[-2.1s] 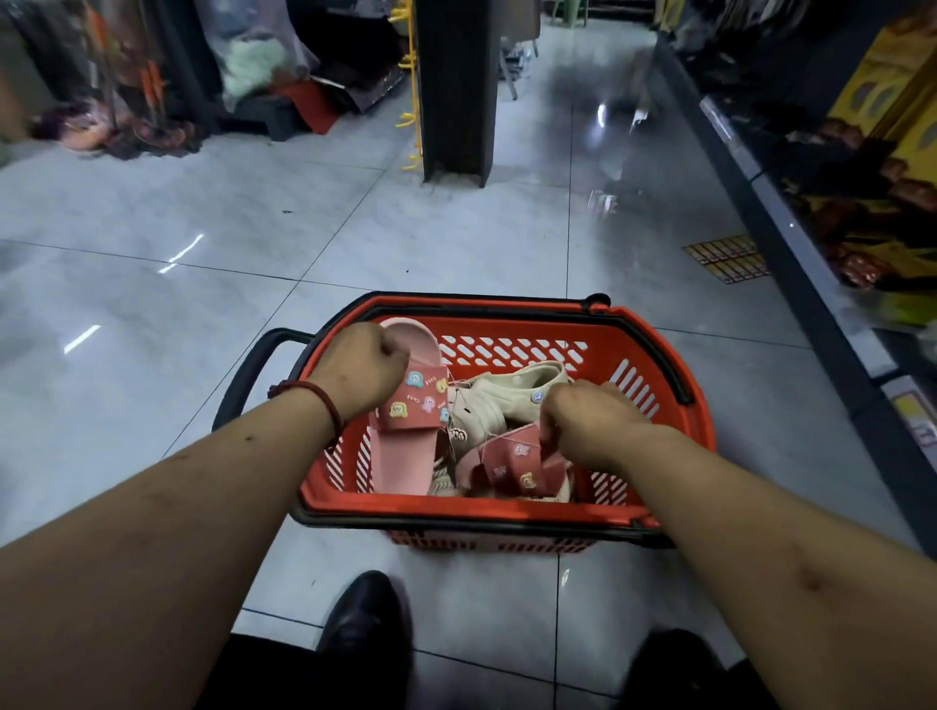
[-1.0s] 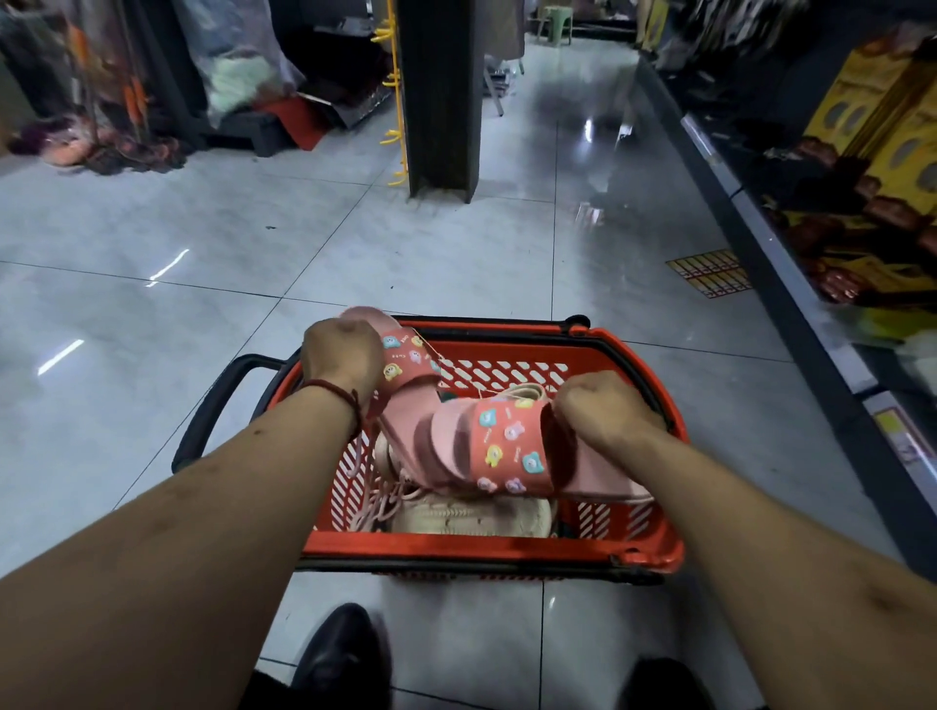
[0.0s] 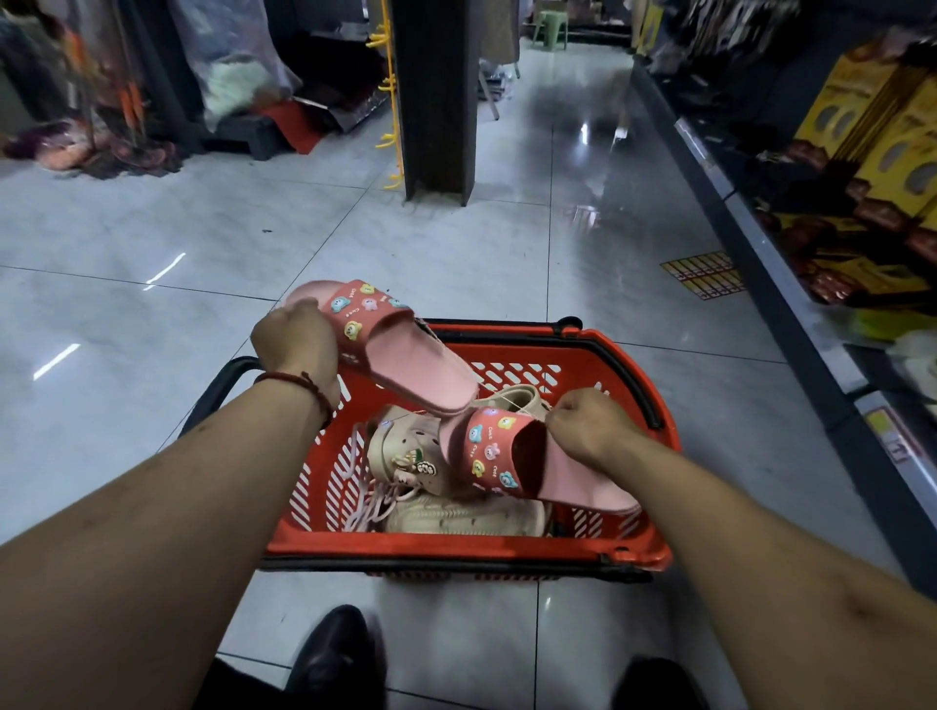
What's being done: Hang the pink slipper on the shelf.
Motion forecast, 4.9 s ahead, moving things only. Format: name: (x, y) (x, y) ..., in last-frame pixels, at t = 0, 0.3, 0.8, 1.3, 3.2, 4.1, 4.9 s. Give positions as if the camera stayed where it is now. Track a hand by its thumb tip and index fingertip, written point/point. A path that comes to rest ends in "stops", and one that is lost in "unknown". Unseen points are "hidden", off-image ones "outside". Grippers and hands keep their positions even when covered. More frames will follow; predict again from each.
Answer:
pink cartoon slipper: (384, 341) (387, 336) (345, 330) (437, 345) (444, 384) (458, 402) (416, 389)
pink cartoon slipper: (533, 458) (520, 458) (508, 450) (465, 437) (419, 429) (361, 465) (388, 445)
white plastic shoe hanger: hidden hidden hidden hidden (372, 503) (318, 426) (409, 423)
left hand: (319, 302)/(326, 316) (324, 300)/(331, 301) (286, 283)/(292, 266) (398, 331)/(412, 342) (358, 495)/(352, 492) (234, 351)/(275, 361) (366, 458)/(351, 470)
right hand: (560, 417)/(558, 436) (545, 420)/(539, 434) (523, 410)/(521, 416) (492, 403)/(478, 409) (470, 406)/(467, 389) (354, 448)/(373, 375) (430, 395)/(430, 395)

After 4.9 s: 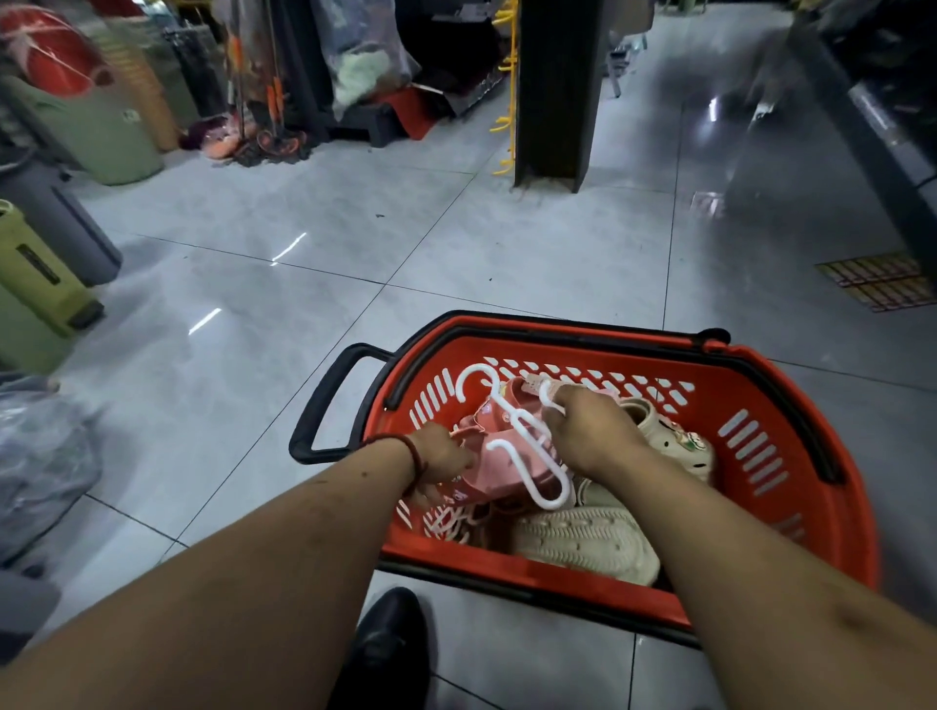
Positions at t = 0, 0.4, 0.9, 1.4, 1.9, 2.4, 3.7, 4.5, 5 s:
pink cartoon slipper: (530, 395) (544, 393) (533, 400) (523, 409) (511, 418) (595, 400) (577, 418) (560, 360) (575, 389)
pink cartoon slipper: (495, 451) (517, 469) (507, 460) (497, 451) (447, 410) (437, 420) (440, 439) (465, 389) (487, 367)
white plastic shoe hanger: (520, 432) (535, 431) (525, 389) (525, 359) (481, 341) (480, 363) (498, 377) (491, 293) (545, 321)
left hand: (470, 460)/(454, 469) (483, 446)/(481, 428) (494, 433)/(491, 360) (498, 431)/(499, 340) (500, 397)/(473, 337) (498, 395)/(472, 350) (500, 437)/(481, 379) (545, 358)/(487, 296) (544, 398)/(518, 332)
right hand: (546, 405)/(544, 403) (573, 414)/(565, 412) (562, 373)/(559, 394) (561, 351)/(549, 375) (511, 350)/(501, 370) (531, 406)/(522, 405) (612, 379)/(623, 375) (606, 387)/(627, 401) (584, 323)/(597, 331)

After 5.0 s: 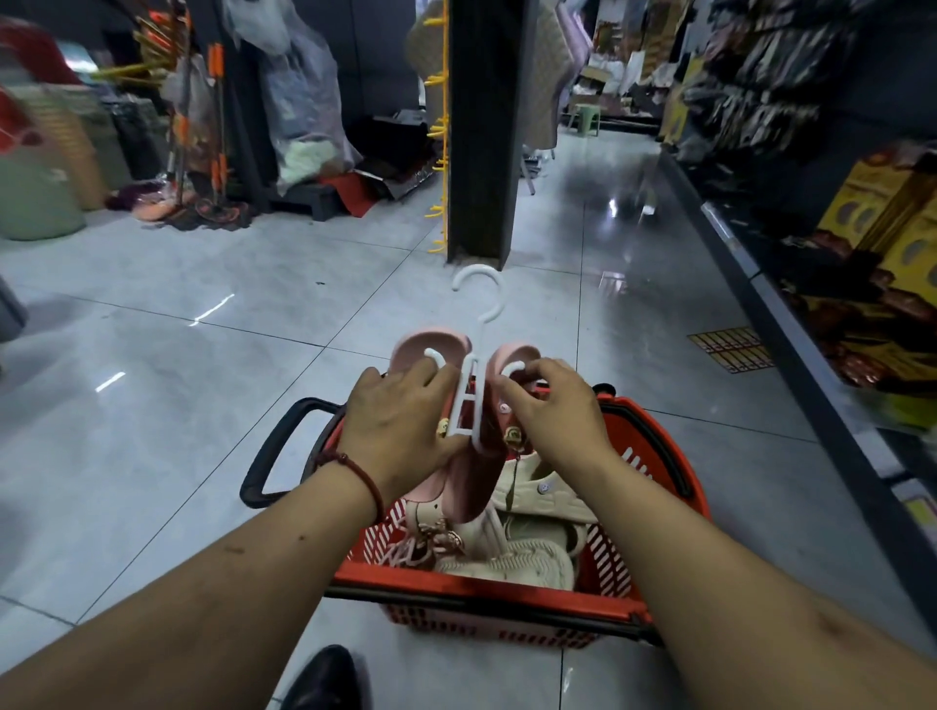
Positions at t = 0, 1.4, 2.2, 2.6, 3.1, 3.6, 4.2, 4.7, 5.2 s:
pink cartoon slipper: (495, 425) (734, 465) hidden hidden hidden hidden hidden hidden hidden
pink cartoon slipper: (427, 410) (579, 442) outside hidden hidden hidden hidden hidden hidden
white plastic shoe hanger: (471, 373) (678, 369) hidden hidden hidden hidden hidden hidden hidden
left hand: (472, 433)/(451, 382) (650, 392)/(604, 369) outside unknown
right hand: (499, 375)/(509, 381) (711, 344)/(704, 368) outside unknown

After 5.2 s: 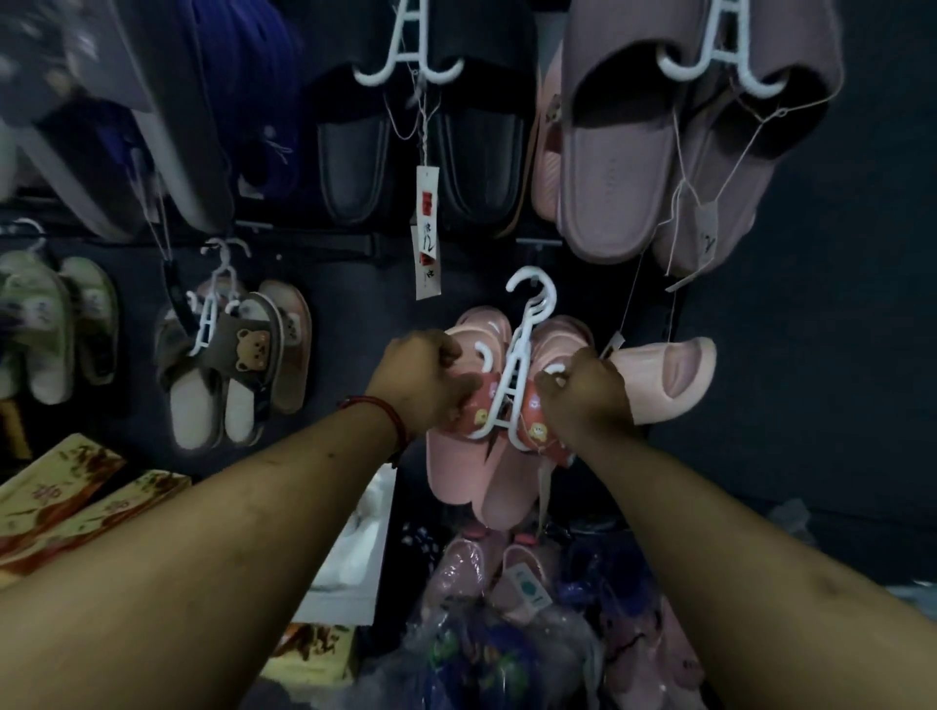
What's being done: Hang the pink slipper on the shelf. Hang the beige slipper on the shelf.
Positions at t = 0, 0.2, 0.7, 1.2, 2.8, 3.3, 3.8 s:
pink cartoon slipper: (530, 432) (534, 440) (527, 451) hidden hidden hidden hidden
white plastic shoe hanger: (515, 366) (517, 371) (495, 384) hidden hidden hidden hidden
left hand: (476, 385)/(456, 361) (449, 415)/(429, 378) (51, 541)/(32, 463) unknown
right hand: (546, 371)/(572, 368) (538, 391)/(564, 376) (165, 490)/(200, 419) unknown

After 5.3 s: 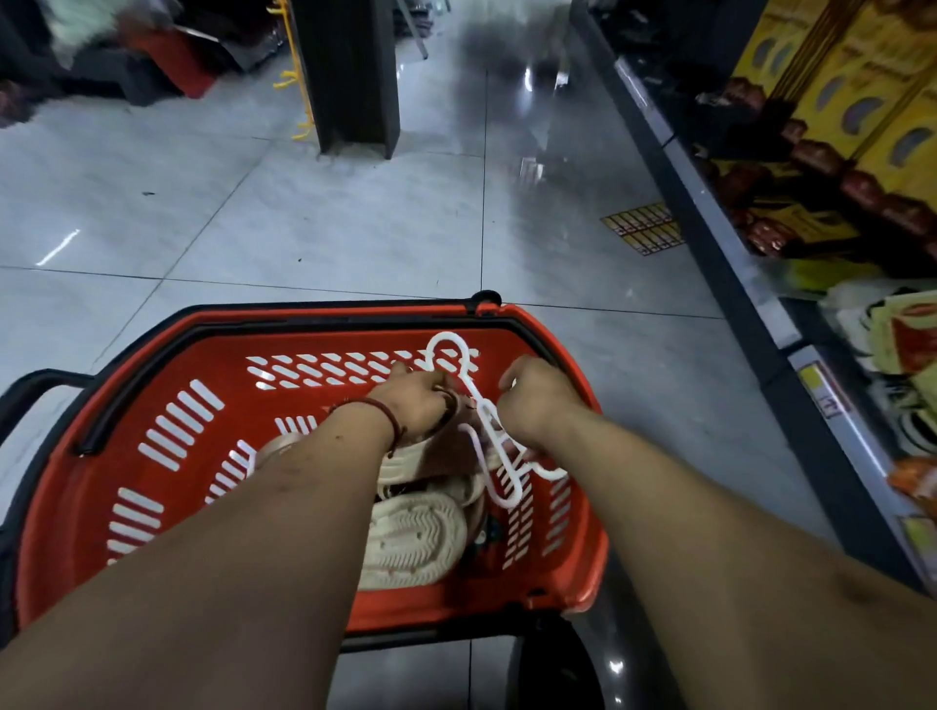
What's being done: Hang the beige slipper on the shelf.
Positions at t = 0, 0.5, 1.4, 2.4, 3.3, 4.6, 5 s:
white plastic shoe hanger: (490, 422) (478, 438) (315, 383) (166, 349) (154, 337) (128, 347) (46, 255)
beige clog with charms: (422, 447) (400, 469) (233, 442) (149, 428) (101, 439) (103, 465) (54, 427)
beige clog with charms: hidden hidden (398, 468) (398, 468) (398, 468) (340, 507) (380, 389)
pale pinkish-beige clog: (281, 451) (281, 451) (281, 451) (281, 451) (139, 558) hidden hidden
left hand: (439, 398)/(452, 392) (404, 424)/(400, 412) (182, 420)/(173, 325) (230, 454)/(153, 326) (184, 436)/(113, 335) (177, 448)/(96, 352) (164, 407)/outside
right hand: (507, 401)/(496, 385) (500, 416)/(486, 405) (331, 398)/(326, 390) (167, 356)/(142, 358) (264, 441)/(265, 408) (302, 487)/(317, 489) (342, 424)/(365, 395)

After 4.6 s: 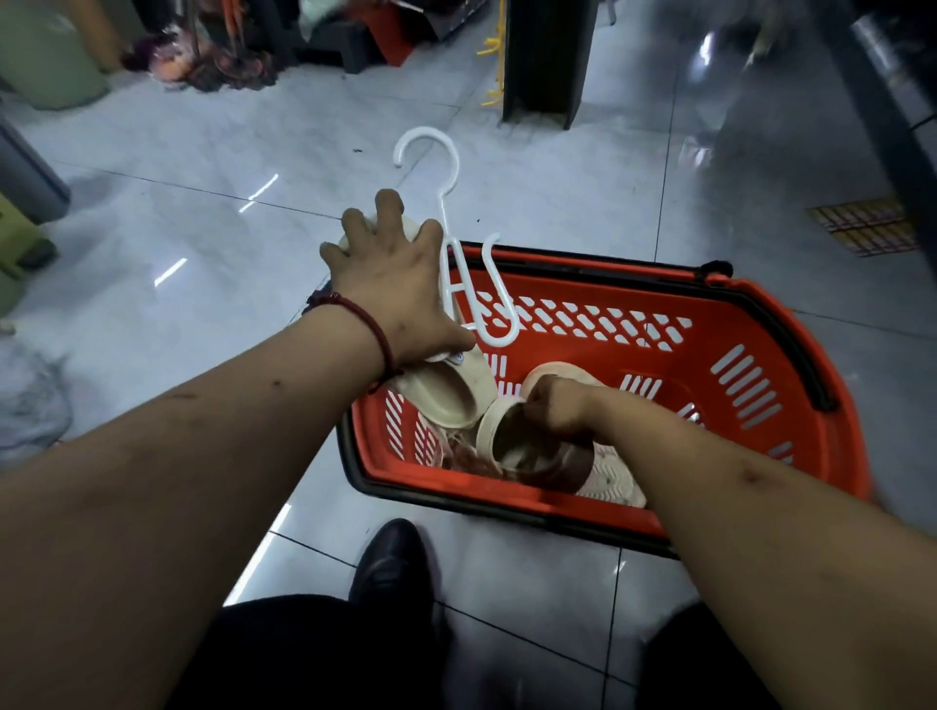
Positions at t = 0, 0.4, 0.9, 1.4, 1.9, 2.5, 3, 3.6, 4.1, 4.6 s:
white plastic shoe hanger: (454, 256) (506, 162) (525, 200) (517, 218) (455, 196) (497, 225) (578, 268) (529, 256) (531, 261) (586, 262)
beige clog with charms: (427, 344) (487, 291) (505, 322) (484, 339) (482, 326) (520, 353) (554, 383) (498, 365) (499, 355) (513, 323)
beige clog with charms: (534, 436) (637, 328) (654, 354) (607, 366) (656, 336) (654, 305) (635, 236) (590, 307) (585, 311) (611, 309)
left hand: (474, 344)/(427, 258) (547, 294)/(462, 167) (566, 322)/(494, 213) (578, 319)/(485, 222) (522, 299)/(442, 224) (547, 325)/(485, 241) (598, 376)/(546, 261) (574, 340)/(483, 255) (559, 320)/(507, 256) (545, 327)/(533, 258)
right hand: (524, 406)/(529, 412) (651, 341)/(657, 324) (682, 370)/(688, 327) (581, 331)/(625, 340) (675, 329)/(649, 330) (675, 255)/(680, 290) (656, 216)/(673, 233) (641, 367)/(632, 312) (621, 380)/(636, 309) (624, 189)/(652, 146)

